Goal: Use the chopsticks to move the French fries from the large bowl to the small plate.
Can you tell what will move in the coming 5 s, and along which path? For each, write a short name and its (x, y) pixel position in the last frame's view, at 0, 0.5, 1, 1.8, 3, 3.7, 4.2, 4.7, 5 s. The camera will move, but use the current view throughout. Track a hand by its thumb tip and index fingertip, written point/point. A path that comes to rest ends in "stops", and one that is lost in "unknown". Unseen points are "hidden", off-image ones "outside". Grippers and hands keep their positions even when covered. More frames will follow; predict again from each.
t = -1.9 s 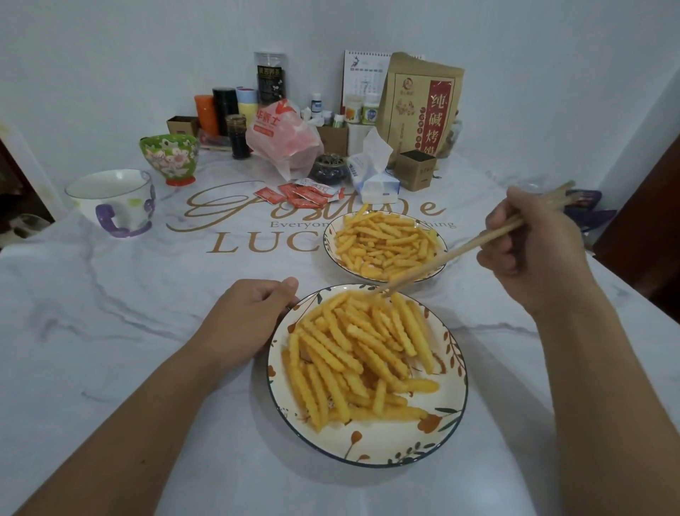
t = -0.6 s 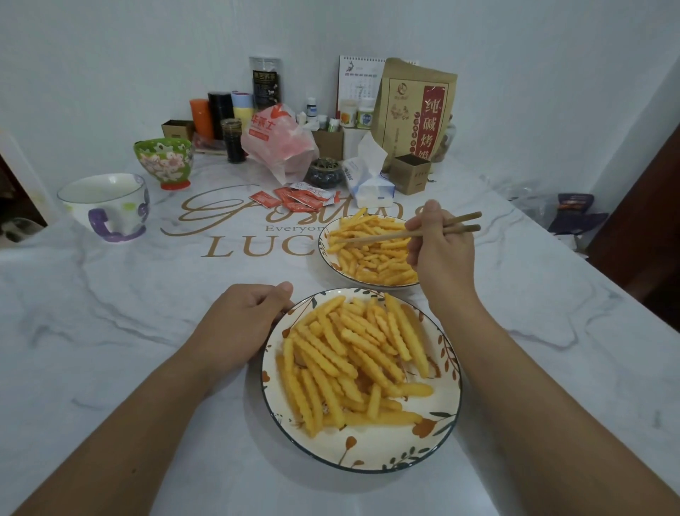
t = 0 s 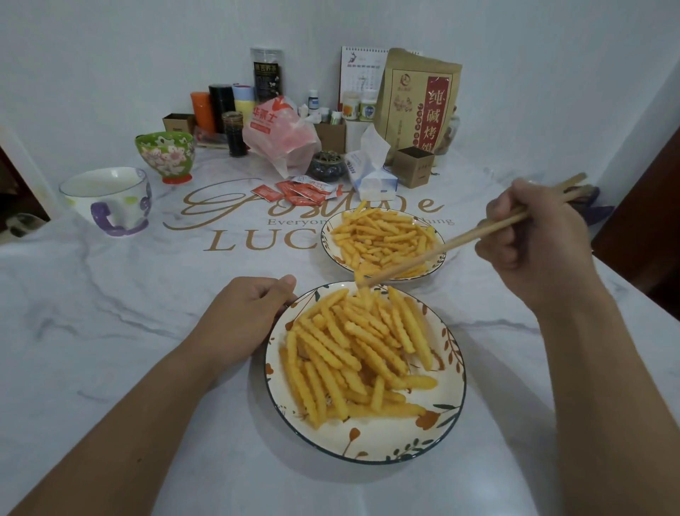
pair of wooden chopsticks: (474, 234) (505, 213) (475, 225) (466, 233) (475, 221) (494, 214) (453, 227) (475, 228) (475, 232)
crinkle-cut French fry: (363, 288) (368, 316) (368, 316) (368, 316) (368, 316) hidden hidden hidden hidden
crinkle-cut French fry: hidden hidden (396, 238) (351, 297) (351, 297) (351, 297) (351, 297) (351, 297) hidden
crinkle-cut French fry: hidden hidden hidden hidden (383, 235) (345, 301) stops
crinkle-cut French fry: hidden hidden hidden hidden hidden hidden (389, 238) (355, 265) (358, 290)
left hand: (288, 269)/(303, 309) (288, 271)/(303, 308) (289, 270)/(302, 308) (288, 270)/(302, 308) (288, 271)/(305, 309) (273, 257)/(300, 305) stops
right hand: (504, 186)/(501, 216) (529, 190)/(505, 207) (497, 189)/(470, 215) (513, 172)/(481, 218) (521, 179)/(475, 212) (526, 181)/(493, 205) (466, 196)/(443, 219) (528, 174)/(490, 214) (519, 175)/(491, 217)

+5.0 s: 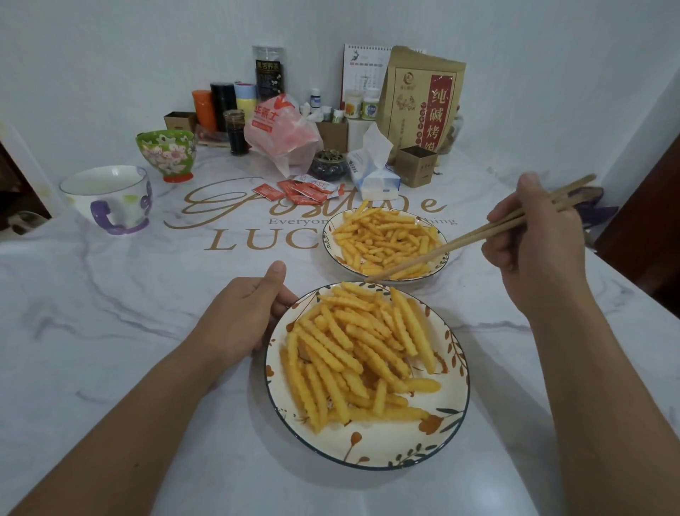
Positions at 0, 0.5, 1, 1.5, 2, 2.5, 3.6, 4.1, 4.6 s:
pair of wooden chopsticks: (480, 233) (466, 223) (463, 226) (451, 228) (469, 224) (453, 231) (456, 209) (442, 195) (494, 167)
right hand: (526, 174)/(496, 217) (486, 196)/(462, 214) (481, 194)/(455, 217) (458, 204)/(442, 225) (486, 190)/(459, 213) (463, 202)/(445, 226) (465, 177)/(449, 203) (450, 158)/(439, 191) (540, 96)/(490, 156)

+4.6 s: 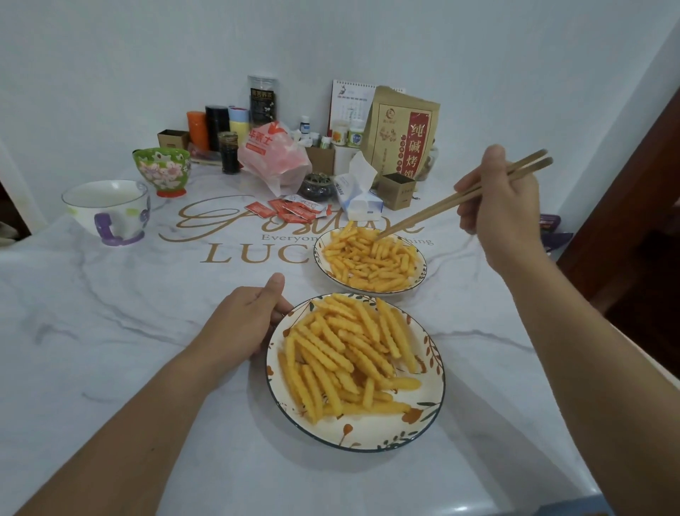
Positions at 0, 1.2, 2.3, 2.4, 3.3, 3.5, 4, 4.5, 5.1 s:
pair of wooden chopsticks: (463, 198) (424, 220) (473, 209) (485, 230) (420, 211) (391, 197) (440, 188) (451, 273) (465, 229)
crinkle-cut French fry: (375, 243) (344, 326) stops
long crinkle-cut French fry: hidden hidden hidden hidden (347, 229) (338, 219) (355, 212) (375, 366) (368, 371)
right hand: (497, 145)/(460, 189) (426, 199)/(410, 214) (509, 161)/(467, 199) (533, 178)/(487, 220) (438, 178)/(417, 206) (402, 164)/(388, 193) (477, 159)/(442, 181) (453, 215)/(451, 259) (489, 199)/(465, 220)

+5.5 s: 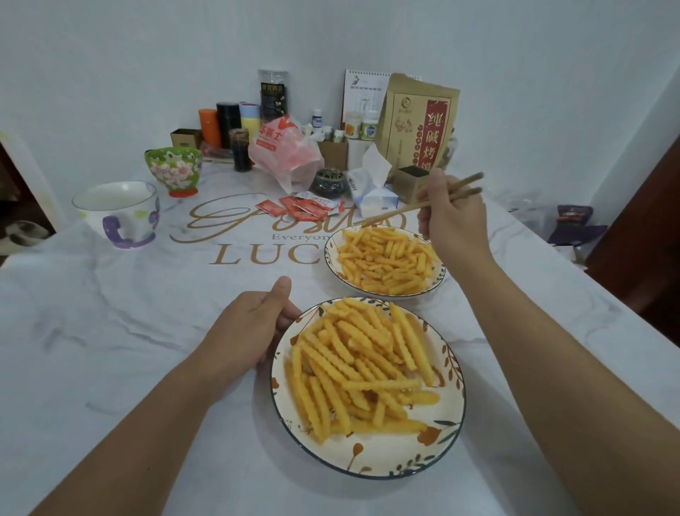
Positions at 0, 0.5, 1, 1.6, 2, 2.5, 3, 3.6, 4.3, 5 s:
pair of wooden chopsticks: (420, 204) (397, 202) (448, 186) (471, 287) (468, 225) (429, 221) (476, 268) (486, 220) (418, 254) (513, 251)
crinkle-cut French fry: hidden (349, 240) (359, 219) (395, 421) stops
crinkle-cut French fry: hidden hidden hidden hidden hidden (362, 241) (388, 364) (381, 386) stops
crinkle-cut French fry: hidden hidden hidden hidden hidden hidden hidden hidden (375, 249) (399, 320)
right hand: (436, 170)/(416, 199) (410, 155)/(398, 187) (473, 163)/(449, 180) (454, 221)/(471, 271) (496, 199)/(471, 220) (457, 191)/(429, 216) (487, 206)/(489, 245) (516, 183)/(507, 209) (422, 238)/(416, 257) (566, 180)/(540, 225)

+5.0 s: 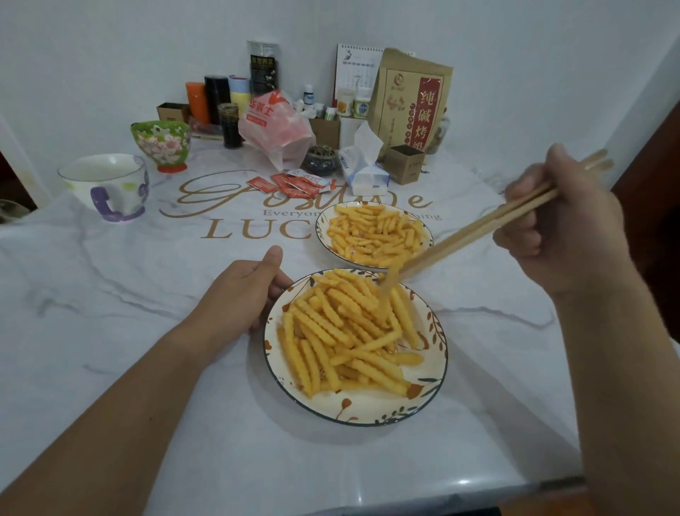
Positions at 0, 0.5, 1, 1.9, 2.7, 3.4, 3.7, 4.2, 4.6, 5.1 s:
pair of wooden chopsticks: (495, 220) (451, 249) (435, 212) (409, 219) (478, 294) (461, 204) (446, 209) (442, 211) (480, 206) (461, 285)
crinkle-cut French fry: (387, 288) (357, 388) (360, 388) (360, 388) (360, 388) (360, 388) (360, 388) (360, 388) (360, 388) hidden
crinkle-cut French fry: hidden hidden hidden (359, 228) (365, 389) (360, 403) stops
crinkle-cut French fry: hidden hidden hidden hidden hidden hidden hidden (381, 217) (377, 199) (353, 379)
right hand: (547, 150)/(521, 193) (461, 167)/(457, 225) (449, 191)/(427, 209) (419, 193)/(404, 216) (507, 210)/(487, 264) (492, 177)/(460, 199) (468, 183)/(443, 206) (465, 186)/(437, 206) (513, 189)/(491, 199) (477, 219)/(470, 266)

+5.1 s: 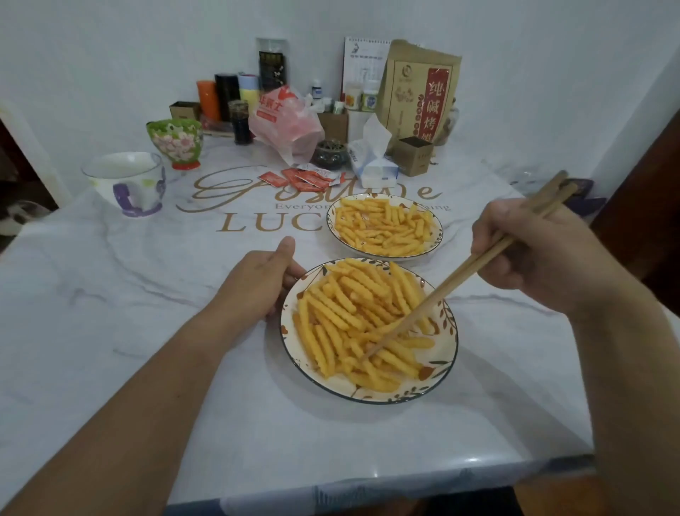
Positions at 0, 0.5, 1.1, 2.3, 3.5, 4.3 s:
pair of wooden chopsticks: (470, 268) (446, 178) (412, 188) (441, 248) (423, 200) (433, 200)
crinkle-cut French fry: hidden hidden (357, 206) (365, 365) stops
right hand: (485, 203)/(479, 250) (464, 163)/(448, 175) (419, 169)/(404, 182) (459, 168)/(452, 219) (435, 185)/(418, 196) (453, 181)/(433, 192)

